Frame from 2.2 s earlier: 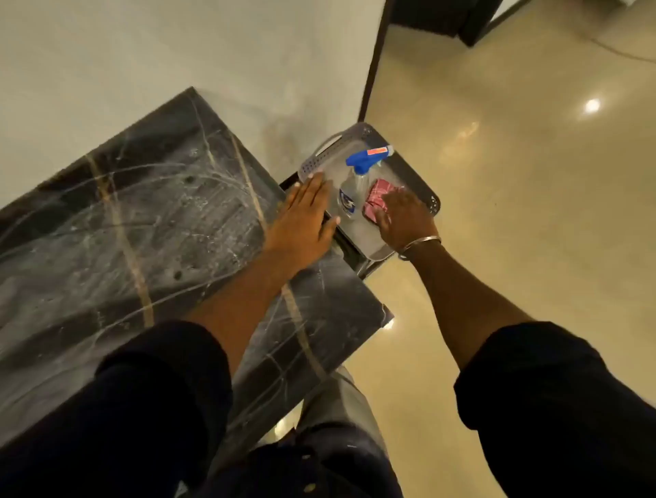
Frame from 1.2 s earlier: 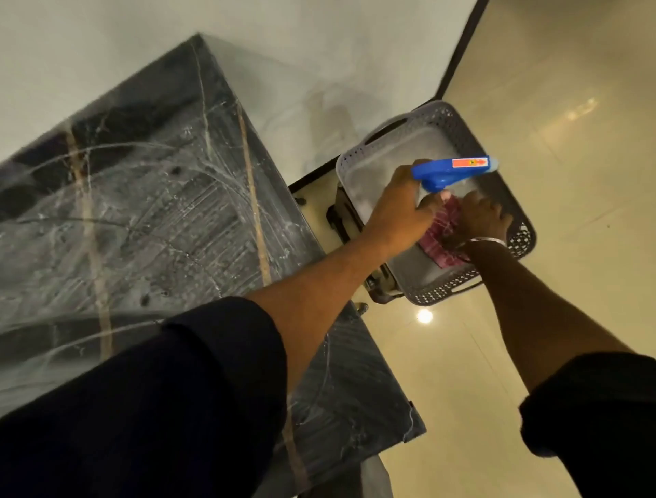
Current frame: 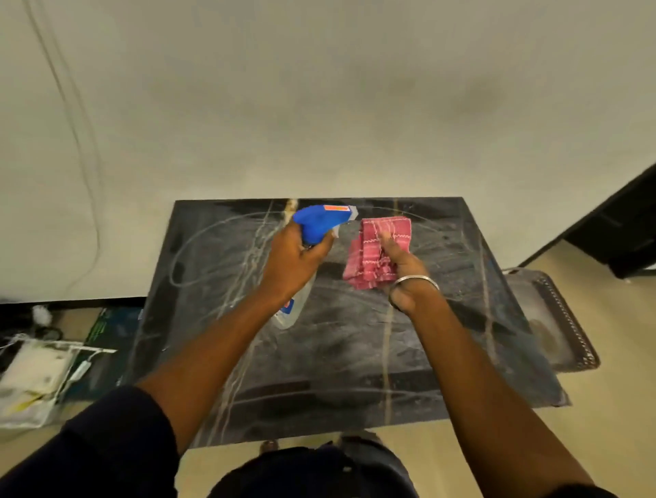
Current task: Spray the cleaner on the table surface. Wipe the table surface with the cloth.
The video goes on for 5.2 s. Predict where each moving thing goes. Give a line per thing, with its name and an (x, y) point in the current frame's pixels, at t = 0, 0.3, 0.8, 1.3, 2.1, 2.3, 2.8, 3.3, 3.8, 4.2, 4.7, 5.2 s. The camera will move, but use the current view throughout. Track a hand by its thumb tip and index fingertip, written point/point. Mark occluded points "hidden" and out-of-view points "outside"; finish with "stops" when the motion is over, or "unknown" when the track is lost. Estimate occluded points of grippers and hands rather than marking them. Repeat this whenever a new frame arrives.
clear spray bottle with blue trigger head: (304, 265) (217, 290) (120, 277) (66, 236) (73, 227) (81, 225) (95, 220) (86, 224) (93, 241) (75, 256) (57, 273) (53, 283)
pink checked cloth: (377, 251) (307, 253) (225, 231) (171, 214) (201, 215) (183, 212) (186, 208) (218, 211) (237, 222) (184, 240) (181, 249) (234, 259)
left hand: (331, 231)/(326, 221) (257, 259)/(248, 244) (162, 232)/(151, 235) (116, 205)/(102, 201) (105, 205)/(98, 211) (113, 207)/(104, 211) (129, 202)/(124, 202) (119, 191)/(122, 201) (129, 211)/(127, 213) (111, 218)/(107, 221) (103, 237)/(97, 240) (98, 242)/(94, 246)
right hand: (376, 236)/(371, 241) (307, 265)/(309, 248) (219, 242)/(229, 222) (163, 221)/(179, 207) (176, 229)/(192, 211) (162, 228)/(169, 215) (163, 221)/(172, 207) (196, 212)/(214, 201) (218, 229)/(233, 216) (165, 258)/(171, 238) (159, 261)/(169, 240) (213, 266)/(229, 248)

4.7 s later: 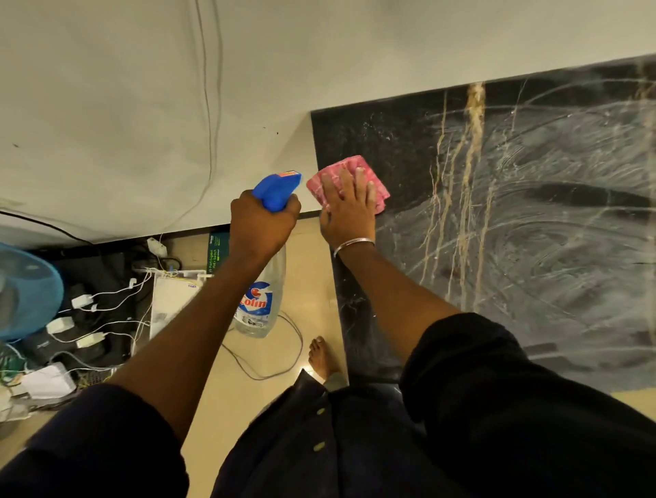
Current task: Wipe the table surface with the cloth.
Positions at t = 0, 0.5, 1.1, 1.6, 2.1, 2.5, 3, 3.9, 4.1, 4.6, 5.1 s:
clear spray bottle with blue trigger head: (266, 257) (264, 267) (269, 296) (274, 318) (295, 337) (317, 355) (298, 376) (283, 391) (285, 398) (291, 406) (288, 416)
pink checked cloth: (348, 186) (422, 194) (433, 216) (372, 246) (366, 263) (433, 254) (365, 287) (419, 290) (419, 288) (452, 293) (368, 326)
left hand: (291, 194)/(284, 200) (287, 203)/(279, 208) (298, 234)/(288, 237) (306, 257)/(295, 260) (332, 274)/(320, 278) (345, 288)/(332, 291) (333, 313)/(322, 312) (316, 326)/(303, 329) (320, 334)/(307, 338) (329, 342)/(318, 347) (324, 351)/(311, 356)
right hand: (326, 206)/(330, 175) (397, 206)/(409, 177) (413, 232)/(418, 202) (358, 272)/(354, 242) (340, 288)/(341, 254) (418, 282)/(416, 246) (337, 310)/(340, 278) (401, 308)/(408, 276) (399, 303)/(416, 272) (435, 308)/(446, 278) (357, 348)/(360, 313)

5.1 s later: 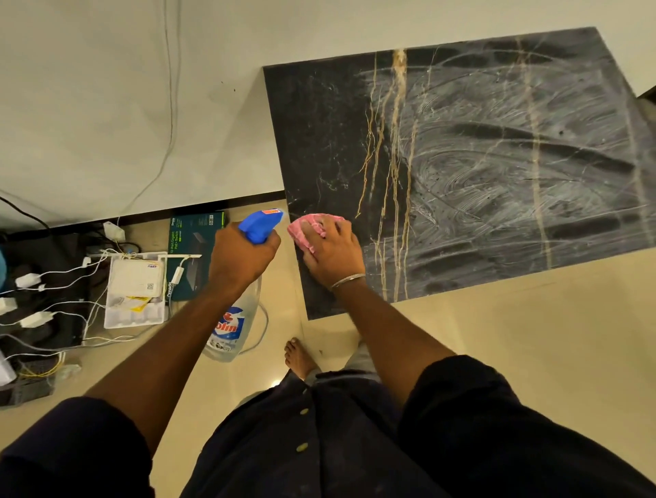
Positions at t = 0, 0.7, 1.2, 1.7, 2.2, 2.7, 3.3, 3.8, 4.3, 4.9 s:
clear spray bottle with blue trigger head: (242, 287) (245, 300) (257, 310) (280, 304) (294, 291) (298, 282) (304, 266) (316, 246) (326, 224) (307, 210)
pink checked cloth: (316, 232) (334, 250) (313, 280) (338, 282) (425, 257) (418, 240) (404, 218) (369, 212) (365, 203) (356, 174)
left hand: (273, 230)/(262, 235) (277, 247)/(266, 252) (287, 255)/(279, 263) (316, 252)/(307, 258) (332, 239)/(321, 238) (336, 230)/(327, 230) (340, 213)/(330, 215) (344, 193)/(336, 195) (354, 174)/(348, 178) (339, 160)/(329, 161)
right hand: (307, 251)/(308, 223) (326, 273)/(329, 243) (302, 308)/(302, 274) (325, 307)/(329, 275) (400, 268)/(421, 248) (400, 256)/(412, 231) (392, 236)/(400, 210) (365, 236)/(362, 207) (355, 226)/(352, 198) (345, 195)/(345, 167)

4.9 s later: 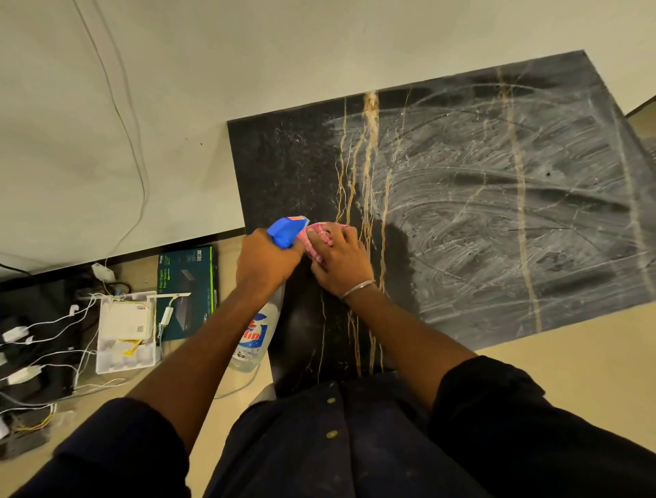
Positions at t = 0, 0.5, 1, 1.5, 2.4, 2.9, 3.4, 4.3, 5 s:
clear spray bottle with blue trigger head: (266, 296) (263, 277) (263, 254) (268, 226) (260, 199) (255, 194) (275, 197) (322, 196) (331, 206)
pink checked cloth: (325, 239) (336, 206) (365, 178) (376, 162) (309, 140) (308, 122) (356, 105) (361, 115) (395, 133)
left hand: (299, 238)/(289, 239) (292, 223)/(284, 226) (291, 202)/(283, 204) (294, 174)/(286, 177) (286, 146)/(275, 143) (278, 138)/(266, 138) (295, 142)/(282, 141) (335, 139)/(321, 139) (348, 150)/(338, 149)
right hand: (314, 263)/(313, 232) (323, 225)/(335, 197) (347, 194)/(365, 172) (362, 174)/(379, 153) (301, 158)/(302, 135) (304, 138)/(307, 114) (344, 122)/(358, 100) (360, 132)/(358, 108) (389, 149)/(392, 126)

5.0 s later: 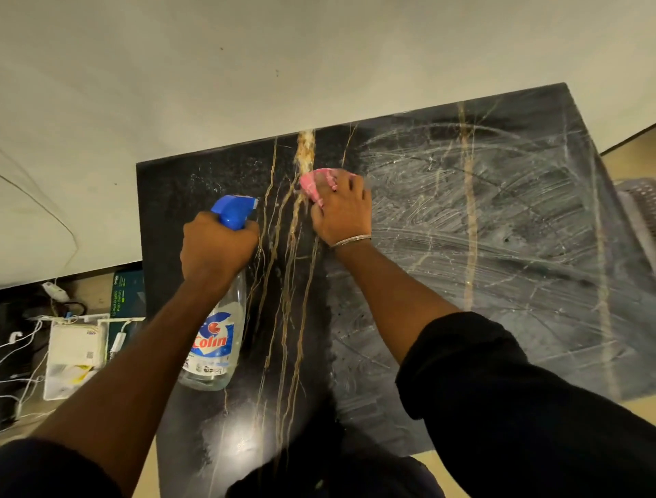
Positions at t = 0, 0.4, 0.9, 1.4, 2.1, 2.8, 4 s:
clear spray bottle with blue trigger head: (223, 294) (222, 312) (237, 332) (246, 343) (257, 358) (233, 404) (236, 437)
pink checked cloth: (327, 186) (290, 221) (332, 228) (363, 242) (380, 266) (394, 298) (366, 355)
left hand: (248, 224)/(238, 221) (248, 239)/(233, 233) (262, 258)/(249, 253) (272, 268)/(260, 263) (289, 286)/(275, 278) (270, 333)/(259, 325) (281, 369)/(267, 356)
right hand: (319, 206)/(326, 177) (281, 247)/(286, 214) (315, 250)/(328, 218) (352, 268)/(361, 235) (366, 294)/(377, 261) (377, 318)/(392, 284) (354, 383)/(363, 346)

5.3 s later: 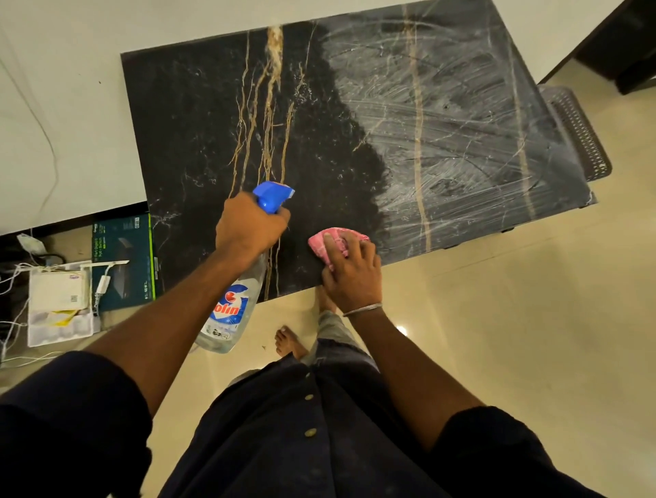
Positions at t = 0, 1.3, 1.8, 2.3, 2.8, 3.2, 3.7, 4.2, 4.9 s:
clear spray bottle with blue trigger head: (247, 270) (294, 240) (295, 225) (296, 204) (277, 191) (279, 182) (280, 166) (278, 156) (273, 151)
pink checked cloth: (337, 245) (347, 220) (353, 198) (403, 173) (402, 163) (344, 167) (376, 147) (391, 129) (388, 115)
left hand: (280, 208)/(269, 202) (325, 183)/(316, 181) (320, 166)/(308, 163) (318, 146)/(309, 144) (303, 132)/(290, 129) (307, 127)/(298, 124) (308, 114)/(300, 112) (305, 103)/(296, 104) (300, 99)/(291, 96)
right hand: (329, 271)/(331, 239) (344, 244)/(338, 214) (348, 221)/(345, 192) (387, 191)/(394, 166) (390, 179)/(395, 156) (338, 188)/(335, 162) (362, 164)/(370, 139) (376, 144)/(386, 122) (371, 130)/(382, 110)

